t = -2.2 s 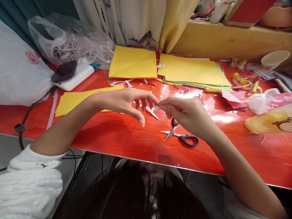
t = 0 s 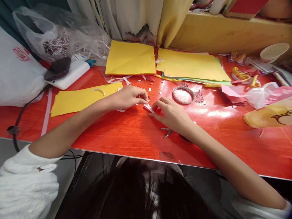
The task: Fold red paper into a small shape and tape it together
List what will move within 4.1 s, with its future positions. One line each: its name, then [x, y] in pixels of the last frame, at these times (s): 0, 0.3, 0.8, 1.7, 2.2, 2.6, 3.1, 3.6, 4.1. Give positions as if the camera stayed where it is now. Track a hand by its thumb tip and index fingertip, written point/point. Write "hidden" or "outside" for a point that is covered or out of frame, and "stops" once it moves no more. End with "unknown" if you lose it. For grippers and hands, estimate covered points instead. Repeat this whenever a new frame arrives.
folded red paper with white tape: [149, 108] [149, 107] [151, 101] [153, 101] [155, 103] [155, 104] stops
left hand: [147, 103]/[146, 105] [149, 101]/[146, 103] [152, 98]/[155, 93] [152, 92]/[156, 86] [153, 100]/[154, 102] [153, 101]/[157, 99] [153, 104]/[153, 106] stops
right hand: [153, 112]/[154, 110] [157, 109]/[156, 110] [163, 103]/[160, 110] [155, 101]/[156, 109] [159, 102]/[156, 104] [159, 102]/[156, 104] [158, 104]/[155, 105] [158, 103]/[155, 103] [159, 102]/[156, 102]

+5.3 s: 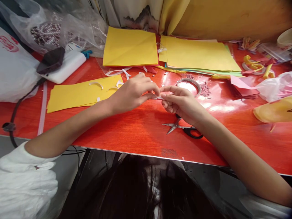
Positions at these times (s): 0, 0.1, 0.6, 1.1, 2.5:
left hand: [157, 95]/[158, 98] [157, 95]/[158, 98] [156, 99]/[159, 94] [156, 99]/[160, 91] [155, 88]/[156, 94]
right hand: [161, 96]/[159, 93] [161, 95]/[159, 93] [161, 96]/[159, 93] [160, 95]/[158, 92] [155, 96]/[156, 105]

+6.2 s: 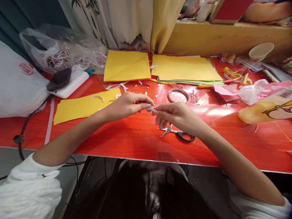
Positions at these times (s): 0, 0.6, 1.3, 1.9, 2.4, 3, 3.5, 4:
left hand: [150, 107]/[153, 109] [153, 107]/[154, 106] [153, 107]/[157, 108] [152, 109]/[155, 110] [155, 112]/[155, 112] [153, 113]/[154, 113] [154, 108]/[153, 108] [151, 102]/[157, 89]
right hand: [154, 112]/[155, 121] [154, 110]/[156, 119] [155, 111]/[154, 119] [156, 113]/[154, 120] [156, 114]/[155, 122] [156, 116]/[155, 123] [155, 109]/[154, 113] [152, 110]/[150, 115]

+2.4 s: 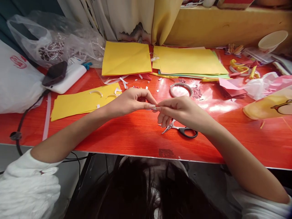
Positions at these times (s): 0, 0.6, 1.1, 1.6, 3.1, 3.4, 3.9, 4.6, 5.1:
folded red paper with white tape: [154, 108] [154, 109] [153, 105] [156, 99] [158, 99] [156, 101] [162, 96] [171, 93] [169, 94]
left hand: [156, 107]/[156, 107] [154, 108]/[155, 108] [155, 103]/[154, 103] [152, 96]/[159, 82] [153, 92]/[156, 95] [153, 92]/[155, 92] [154, 97]/[157, 98] [156, 103]/[159, 104] [155, 103]/[158, 106]
right hand: [157, 109]/[156, 117] [157, 111]/[156, 118] [156, 104]/[155, 108] [153, 104]/[151, 111] [160, 108]/[160, 113] [155, 111]/[154, 117] [165, 94]/[160, 92] [165, 91]/[169, 99] [164, 94]/[164, 93]

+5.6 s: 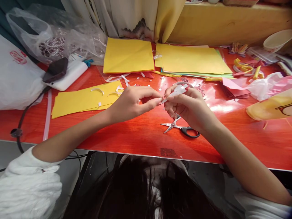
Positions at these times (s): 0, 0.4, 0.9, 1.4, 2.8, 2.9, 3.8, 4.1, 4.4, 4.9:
folded red paper with white tape: [175, 93] [170, 90] [164, 102] [165, 105] [167, 101] [167, 101] [167, 101] [166, 102] stops
left hand: [159, 101]/[162, 105] [161, 109]/[159, 113] [160, 99]/[162, 96] [159, 98]/[162, 100] [164, 100]/[163, 103] [163, 102]/[161, 103] [167, 101]/[162, 105] [165, 104]/[161, 105] [168, 101]/[163, 105] [161, 102]/[160, 105]
right hand: [167, 97]/[169, 98] [167, 93]/[166, 100] [160, 104]/[158, 110] [159, 104]/[158, 115] [161, 102]/[169, 116] [161, 102]/[169, 117] [160, 103]/[169, 116] [159, 104]/[167, 119] stops

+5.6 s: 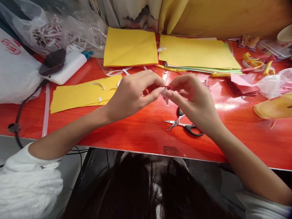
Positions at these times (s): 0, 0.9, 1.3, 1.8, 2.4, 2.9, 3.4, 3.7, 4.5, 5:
folded red paper with white tape: [165, 94] [166, 92] [165, 93] [165, 94] [166, 92] [165, 94] [164, 85] [162, 82] [155, 72] [151, 64]
white tape backing strip: hidden hidden hidden hidden hidden hidden [166, 91] [167, 89] [167, 85] [172, 79]
left hand: [163, 89]/[162, 92] [162, 92]/[163, 96] [163, 91]/[163, 95] [162, 96]/[163, 97] [164, 92]/[163, 96] [161, 95]/[163, 97] [162, 85]/[162, 89] [160, 79]/[160, 82] [149, 66]/[150, 68] [141, 57]/[142, 61]
right hand: [167, 92]/[172, 90] [168, 96]/[165, 97] [168, 94]/[164, 96] [168, 94]/[162, 99] [168, 93]/[163, 96] [167, 96]/[162, 97] [170, 94]/[164, 95] [170, 94]/[166, 97] [174, 92]/[169, 97] [180, 90]/[178, 93]

